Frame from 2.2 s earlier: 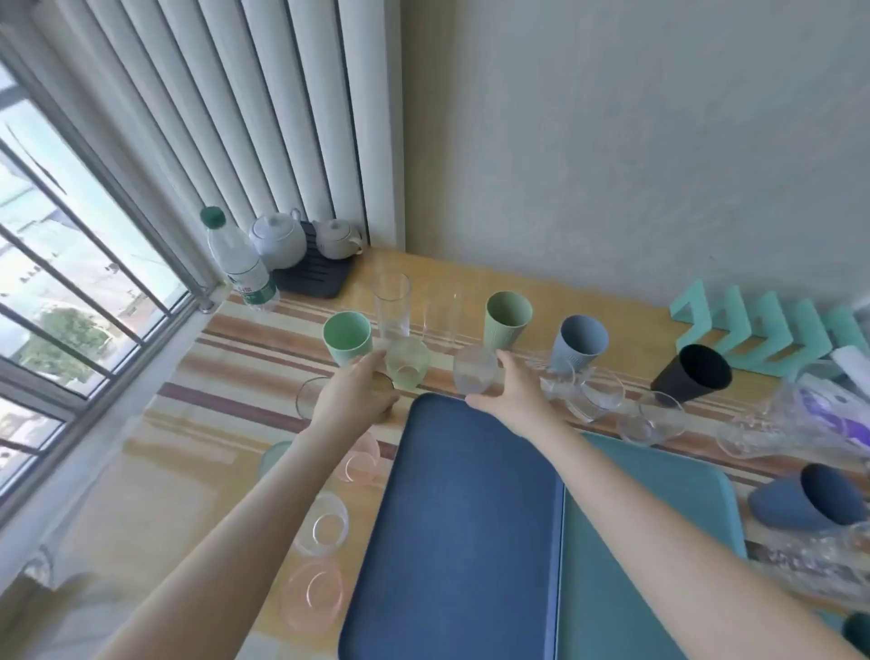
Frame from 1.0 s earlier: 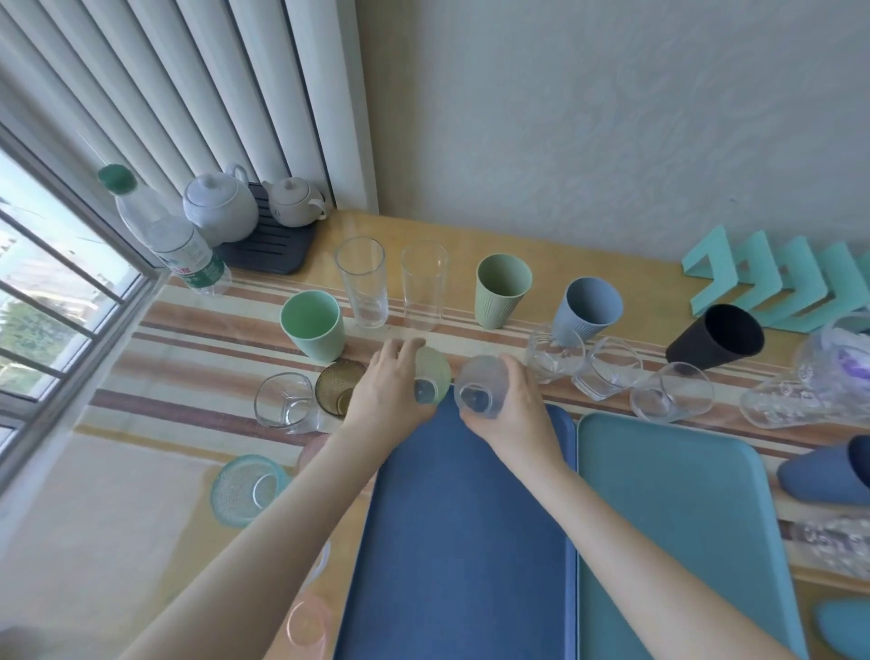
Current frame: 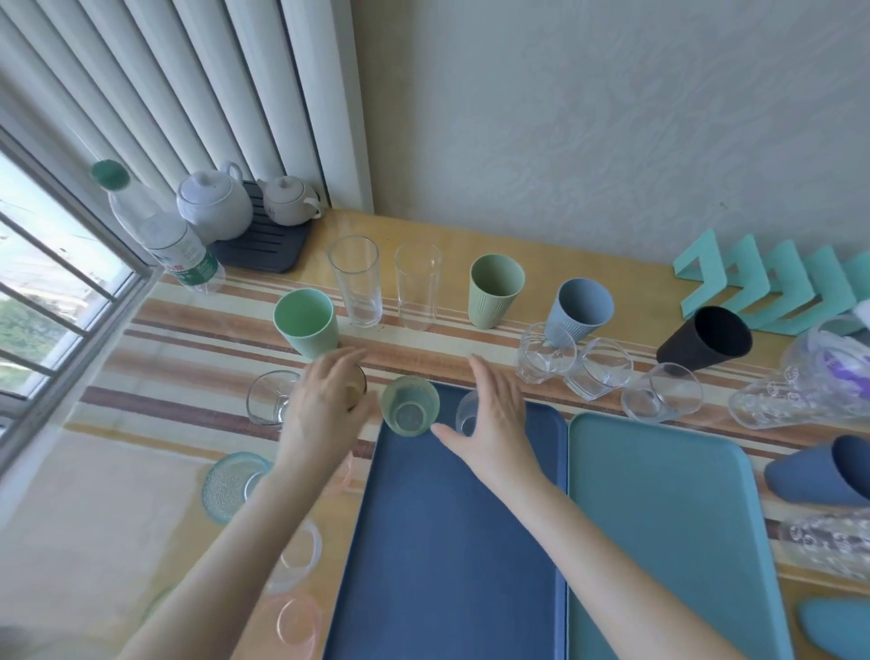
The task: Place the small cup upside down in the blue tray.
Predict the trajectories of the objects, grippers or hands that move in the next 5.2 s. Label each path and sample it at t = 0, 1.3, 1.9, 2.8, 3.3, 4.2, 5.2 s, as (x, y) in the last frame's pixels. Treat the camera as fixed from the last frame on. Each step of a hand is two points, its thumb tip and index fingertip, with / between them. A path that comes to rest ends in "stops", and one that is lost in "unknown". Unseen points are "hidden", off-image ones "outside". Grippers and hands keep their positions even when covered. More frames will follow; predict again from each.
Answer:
small translucent brown cup: (352, 392) (464, 444) (478, 499) (471, 492) stops
small translucent pink cup: (341, 469) (349, 487) (396, 474) stops
small translucent blue cup: (235, 487) (235, 487) (235, 487) (235, 487) (235, 487) (217, 480) (381, 570)
small translucent pink cup: (288, 627) (288, 627) (288, 627) (288, 627) (288, 627) (291, 654) (473, 583)
left hand: (374, 392)/(362, 349) (374, 515)/(351, 446) (405, 505)/(386, 444) (400, 537)/(354, 452) (253, 495)/(223, 451) (253, 494)/(214, 438) (400, 610)/(376, 525)
right hand: (432, 420)/(467, 349) (439, 486)/(478, 412) (452, 529)/(490, 474) (441, 539)/(510, 464) (261, 617)/(294, 516) outside/(307, 606) (441, 621)/(485, 557)

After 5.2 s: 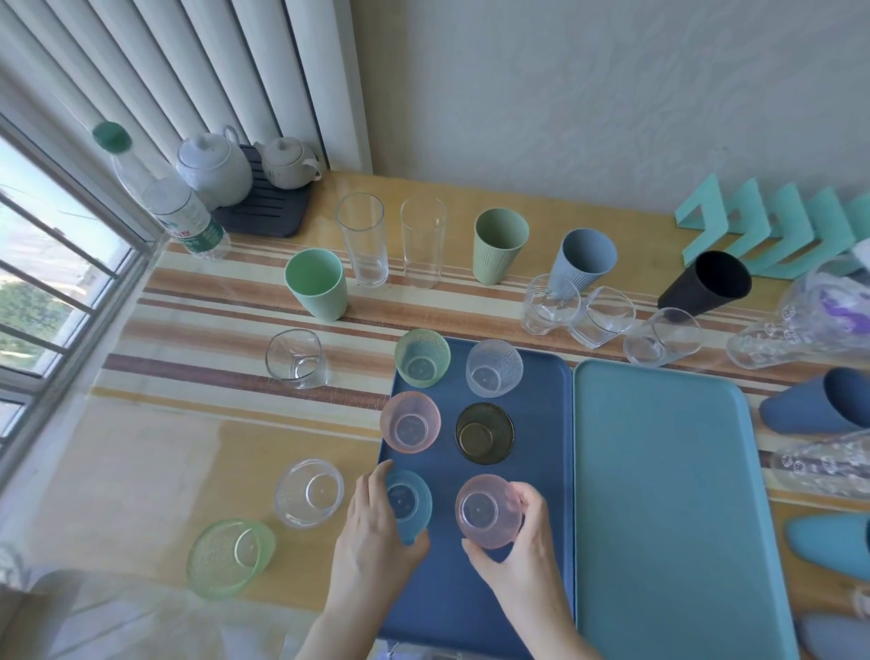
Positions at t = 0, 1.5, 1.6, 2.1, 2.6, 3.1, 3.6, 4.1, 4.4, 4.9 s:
small translucent pink cup: (489, 510) (477, 524) (477, 524) (477, 524) (477, 524) (477, 524) (477, 524) (477, 524) (477, 524) (477, 513)
small translucent green cup: (231, 557) (231, 557) (231, 557) (234, 554) (251, 583) (387, 601) (385, 587) stops
small frosted clear cup: (309, 493) (309, 493) (309, 493) (299, 498) (355, 584) (479, 606) (465, 606) (467, 603) (471, 609) (471, 609)
left hand: (423, 538)/(396, 466) (306, 506)/(277, 462) (278, 538)/(238, 480) (268, 575)/(218, 511) (289, 606)/(248, 524) (407, 633)/(379, 555) (398, 621)/(375, 544) (398, 629)/(373, 546) (428, 639)/(355, 537) (437, 522)/(394, 450)
right hand: (461, 546)/(499, 489) (411, 550)/(467, 456) (380, 547)/(424, 446) (292, 525)/(298, 435) (335, 624)/(355, 520) (453, 650)/(491, 562) (425, 652)/(472, 565) (422, 648)/(478, 560) (420, 651)/(493, 549) (450, 530)/(498, 473)

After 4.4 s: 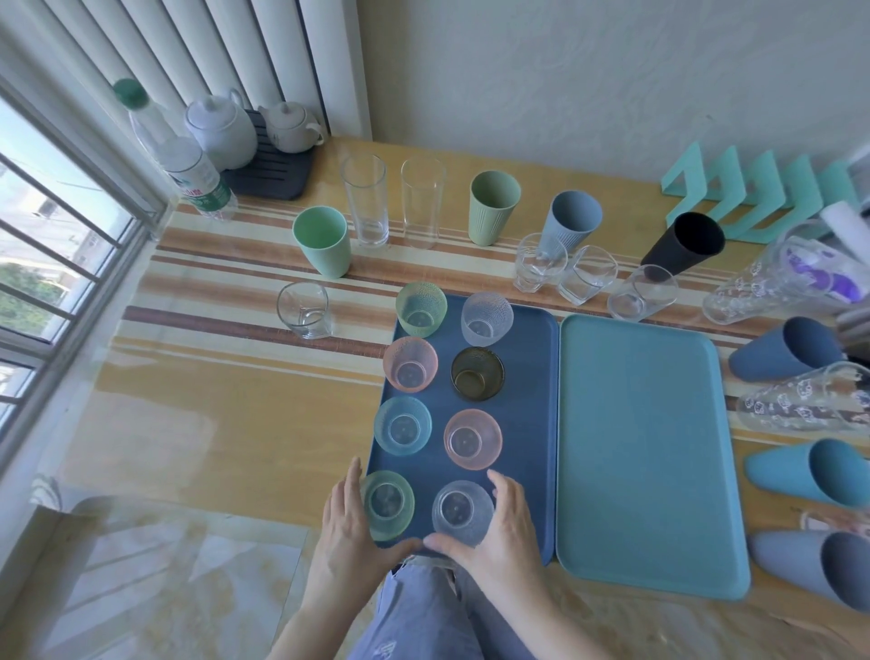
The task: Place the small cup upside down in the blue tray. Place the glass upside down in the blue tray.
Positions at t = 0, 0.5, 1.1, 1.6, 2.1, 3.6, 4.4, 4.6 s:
short square-based clear glass: (306, 310) (306, 310) (306, 310) (306, 310) (306, 310) (306, 304) (542, 378) (577, 405)
short faceted clear glass: (540, 263) (540, 263) (540, 263) (540, 263) (540, 263) (528, 265) (552, 300) (543, 313)
left hand: (427, 540)/(362, 461) (435, 447)/(396, 386) (431, 421)/(378, 375) (434, 373)/(407, 331) (390, 328)/(369, 297) (325, 315)/(289, 284) (537, 411)/(537, 342) (565, 427)/(570, 367)
right hand: (421, 542)/(484, 471) (446, 455)/(489, 407) (453, 420)/(510, 384) (448, 378)/(494, 345) (464, 352)/(514, 315) (516, 265)/(566, 245) (542, 330)/(559, 270) (535, 343)/(550, 285)

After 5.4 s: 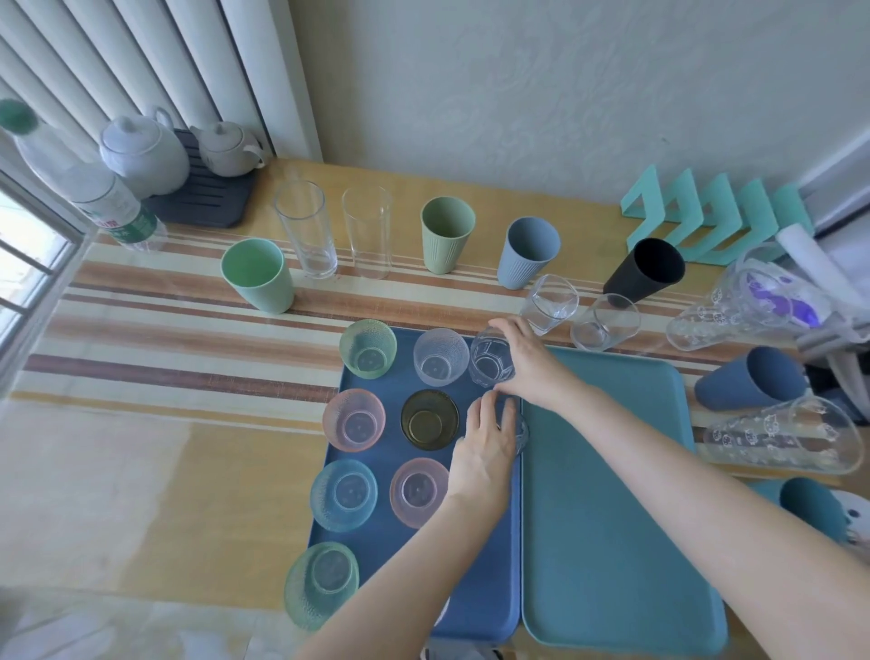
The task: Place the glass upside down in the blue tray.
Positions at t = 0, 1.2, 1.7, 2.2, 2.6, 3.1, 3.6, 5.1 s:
short faceted clear glass: (492, 358) (507, 359) (511, 360) (504, 357) stops
short square clear glass: (549, 305) (549, 305) (549, 305) (549, 305) (549, 305) (549, 305) (549, 305) (575, 427)
short round clear glass: (605, 323) (605, 323) (605, 323) (605, 323) (605, 323) (605, 323) (600, 322) (649, 380)
left hand: (498, 504)/(502, 413) (502, 383)/(514, 318) (511, 384)/(520, 316) (471, 330)/(475, 299) (450, 454)/(413, 406) (454, 463)/(415, 411) (490, 357)/(471, 312) (585, 462)/(572, 381)
right hand: (494, 389)/(490, 322) (457, 437)/(517, 428) (471, 453)/(523, 403) (470, 456)/(513, 409) (496, 463)/(546, 405) (548, 446)/(583, 385) (579, 328)/(636, 281) (623, 404)/(661, 349)

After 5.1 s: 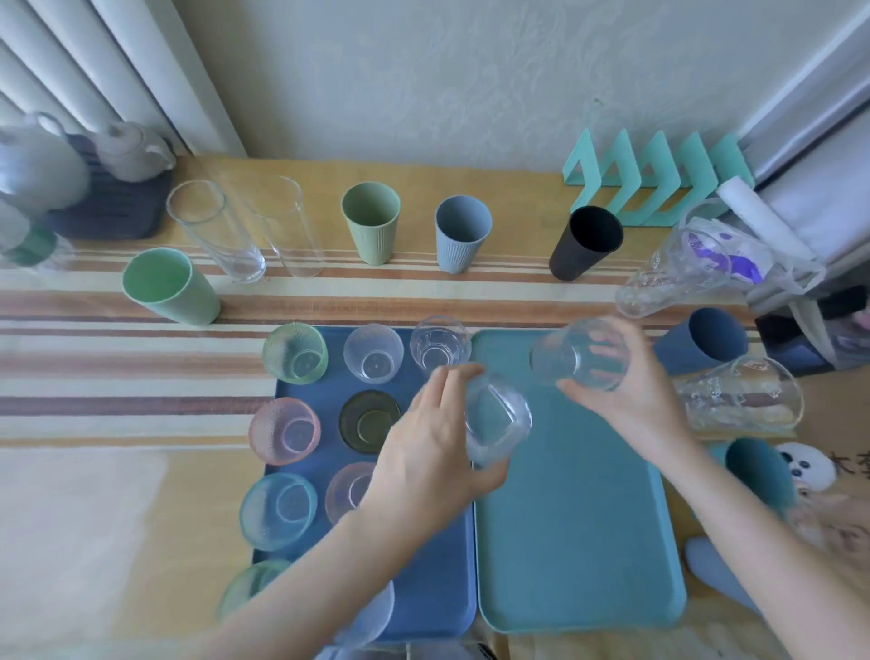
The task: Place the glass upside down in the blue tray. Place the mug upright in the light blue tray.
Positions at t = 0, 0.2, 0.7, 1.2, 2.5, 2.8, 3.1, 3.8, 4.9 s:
small translucent pink cup: (351, 493) (351, 493) (351, 493) (351, 493) (351, 493) (351, 493) (351, 493) (368, 506) (366, 502)
short square clear glass: (493, 419) (480, 575) (464, 623) (460, 607) (443, 607) (442, 598) (438, 576) stops
short round clear glass: (580, 357) (541, 468) (463, 513) (440, 504) stops
left hand: (507, 454)/(489, 370) (490, 634)/(486, 530) outside/(465, 601) outside/(456, 585) (371, 573)/(378, 519) (351, 527)/(358, 477) (338, 507)/(337, 467) (340, 494)/(338, 486) (164, 360)/(88, 314)
right hand: (557, 384)/(592, 323) (518, 503)/(549, 425) (453, 547)/(461, 472) (419, 538)/(446, 462) outside/(462, 561) (431, 654)/(447, 562) (431, 635)/(474, 517) (408, 522)/(450, 458) (390, 378)/(415, 330)

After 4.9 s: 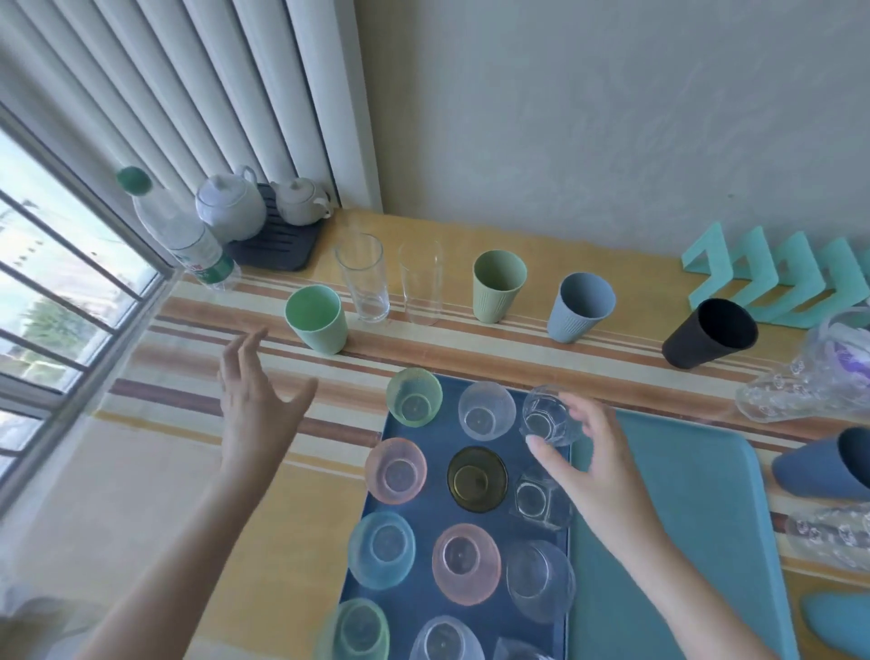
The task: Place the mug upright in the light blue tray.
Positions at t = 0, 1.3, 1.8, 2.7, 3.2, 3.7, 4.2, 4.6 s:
mint green mug: (317, 318) (576, 328) (650, 425) (662, 424) stops
olive green ribbed mug: (498, 284) (711, 405) (700, 442) stops
gray-blue ribbed mug: (580, 305) (580, 305) (580, 305) (580, 305) (592, 305) (592, 298) (676, 480) (624, 511)
black mug: (710, 333) (710, 333) (710, 333) (710, 333) (710, 332) (695, 325) (846, 521) (692, 520)
left hand: (314, 384)/(268, 336) (592, 375)/(546, 285) (635, 454)/(625, 386) (670, 462)/(633, 364) (609, 325)/(587, 257) (607, 316)/(590, 261) (711, 536)/(679, 416) (643, 553)/(616, 469)
right hand: (524, 444)/(548, 400) (685, 431)/(733, 364) (679, 466)/(727, 408) (677, 472)/(736, 398) (706, 348)/(751, 297) (690, 339)/(731, 296) (816, 539)/outside (674, 542)/(744, 498)

